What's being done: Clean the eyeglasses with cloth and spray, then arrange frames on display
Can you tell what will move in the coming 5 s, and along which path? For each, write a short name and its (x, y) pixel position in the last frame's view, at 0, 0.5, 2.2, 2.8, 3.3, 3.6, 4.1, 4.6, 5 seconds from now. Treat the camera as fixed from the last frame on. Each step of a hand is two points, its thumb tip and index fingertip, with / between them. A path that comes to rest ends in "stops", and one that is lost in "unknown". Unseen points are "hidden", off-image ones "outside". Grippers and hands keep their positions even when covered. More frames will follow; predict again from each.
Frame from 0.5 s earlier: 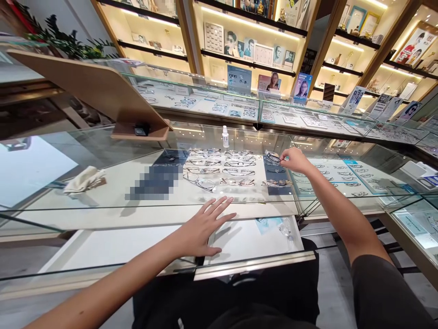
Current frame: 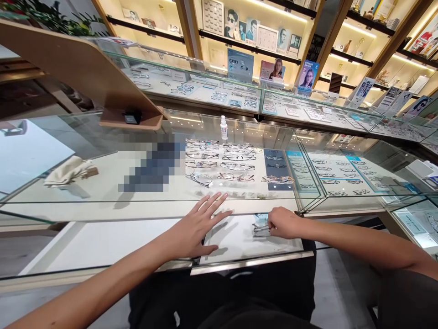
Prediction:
dark thin-rimmed eyeglasses: (263, 229) (277, 177) stops
brown metal-rimmed eyeglasses: (277, 180) (277, 180) (277, 180) (275, 179) (271, 230) (275, 208) (279, 186) stops
left hand: (215, 241)/(233, 213) (216, 241)/(227, 221) (218, 240)/(218, 226) (214, 243)/(225, 221) stops
right hand: (274, 228)/(273, 231) (270, 183)/(271, 183) unknown

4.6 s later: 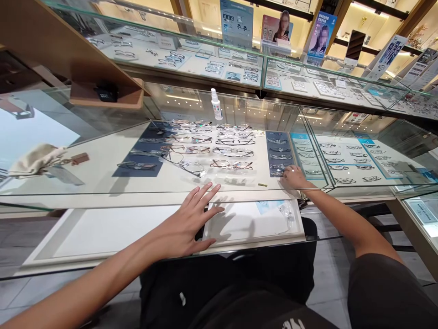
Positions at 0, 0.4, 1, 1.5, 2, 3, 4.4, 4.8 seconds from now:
right hand: (282, 176)/(283, 178) (277, 172)/(279, 169) (276, 165)/(279, 163) (267, 162)/(276, 155) (265, 165)/(273, 159) (267, 158)/(275, 153) (247, 204)/(250, 205) (241, 177)/(246, 179)

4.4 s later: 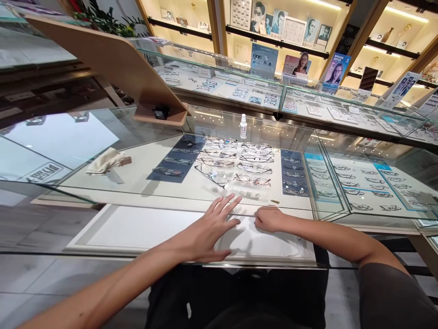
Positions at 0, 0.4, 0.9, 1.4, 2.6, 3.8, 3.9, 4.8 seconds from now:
bunch of thin wire-frame eyeglasses: (254, 175) (254, 175) (253, 167) (260, 238) (251, 182) stops
left hand: (229, 247)/(239, 224) (233, 246)/(240, 225) (237, 242)/(239, 222) (231, 217)/(225, 211) (235, 229)/(229, 216) (232, 224)/(228, 214) stops
right hand: (257, 219)/(260, 221) (257, 193)/(261, 195) (260, 169)/(258, 172) (277, 233)/(272, 237) (255, 185)/(253, 185) stops

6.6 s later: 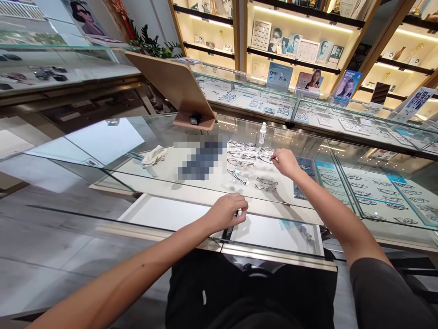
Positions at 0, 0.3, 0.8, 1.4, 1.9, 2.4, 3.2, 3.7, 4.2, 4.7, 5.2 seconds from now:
dark wire-frame eyeglasses: (268, 158) (266, 216) (263, 204) (262, 175) (266, 171) stops
left hand: (240, 209)/(242, 213) (237, 205)/(239, 209) (234, 203)/(233, 206) (240, 203)/(238, 209) (239, 205)/(237, 213) (238, 207)/(237, 213) (239, 206)/(237, 214) (239, 206)/(236, 213) (238, 207)/(237, 214) (235, 207)/(236, 212) (238, 204)/(237, 206)
right hand: (275, 159)/(271, 163) (277, 212)/(275, 219) (268, 206)/(264, 208) (266, 177)/(262, 178) (269, 174)/(266, 177) (268, 174)/(267, 175) (269, 175)/(266, 177) (268, 172)/(265, 172) (267, 170)/(266, 172) (253, 233)/(256, 237) (268, 159)/(269, 160)

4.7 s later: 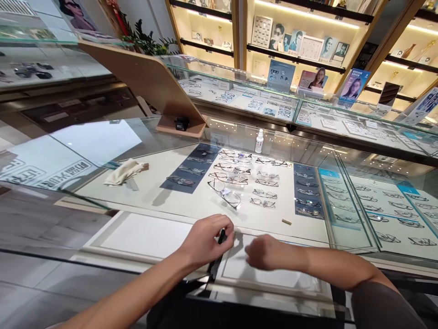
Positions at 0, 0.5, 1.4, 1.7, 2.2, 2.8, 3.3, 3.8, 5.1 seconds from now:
black thin-frame eyeglasses: (272, 163) (270, 163) (255, 251) (255, 238) (267, 188) (269, 170) (267, 169) (271, 167) (271, 167)
bunch of metal eyeglasses with tags: (227, 188) (227, 188) (227, 188) (227, 188) (227, 188) (227, 188) (227, 188) (228, 195) (219, 177)
left hand: (226, 231)/(227, 237) (230, 225)/(229, 227) (223, 205)/(222, 197) (232, 209)/(221, 193) (233, 218)/(220, 199) (225, 228)/(213, 209) (225, 232)/(212, 211) (235, 222)/(221, 202) (196, 187)/(194, 176)
right hand: (248, 256)/(252, 260) (266, 169)/(268, 170) (268, 259)/(261, 249) (258, 256)/(258, 237) (264, 194)/(269, 181) (266, 172)/(268, 168) (266, 171)/(267, 170) (236, 205)/(232, 205) (233, 176)/(235, 180)

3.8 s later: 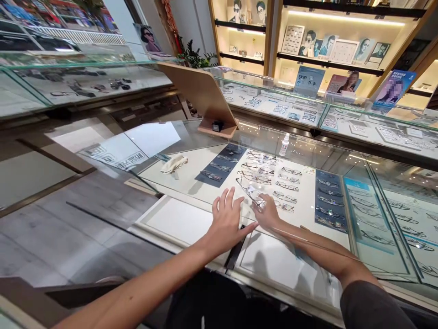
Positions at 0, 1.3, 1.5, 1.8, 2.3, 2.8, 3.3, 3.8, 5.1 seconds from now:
bunch of metal eyeglasses with tags: (253, 193) (246, 176) (238, 183) (203, 274) (244, 202) (243, 188) (246, 187) stops
left hand: (254, 220)/(243, 199) (223, 183)/(222, 173) (223, 183)/(222, 172) (224, 183)/(223, 172) (222, 185)/(222, 174) (218, 187)/(220, 177) stops
right hand: (255, 205)/(252, 204) (256, 176)/(257, 180) (254, 183)/(254, 188) (255, 243)/(255, 249) (256, 204)/(255, 207) (252, 189)/(251, 191) (252, 189)/(254, 192) (251, 185)/(253, 185) (237, 228)/(243, 227)

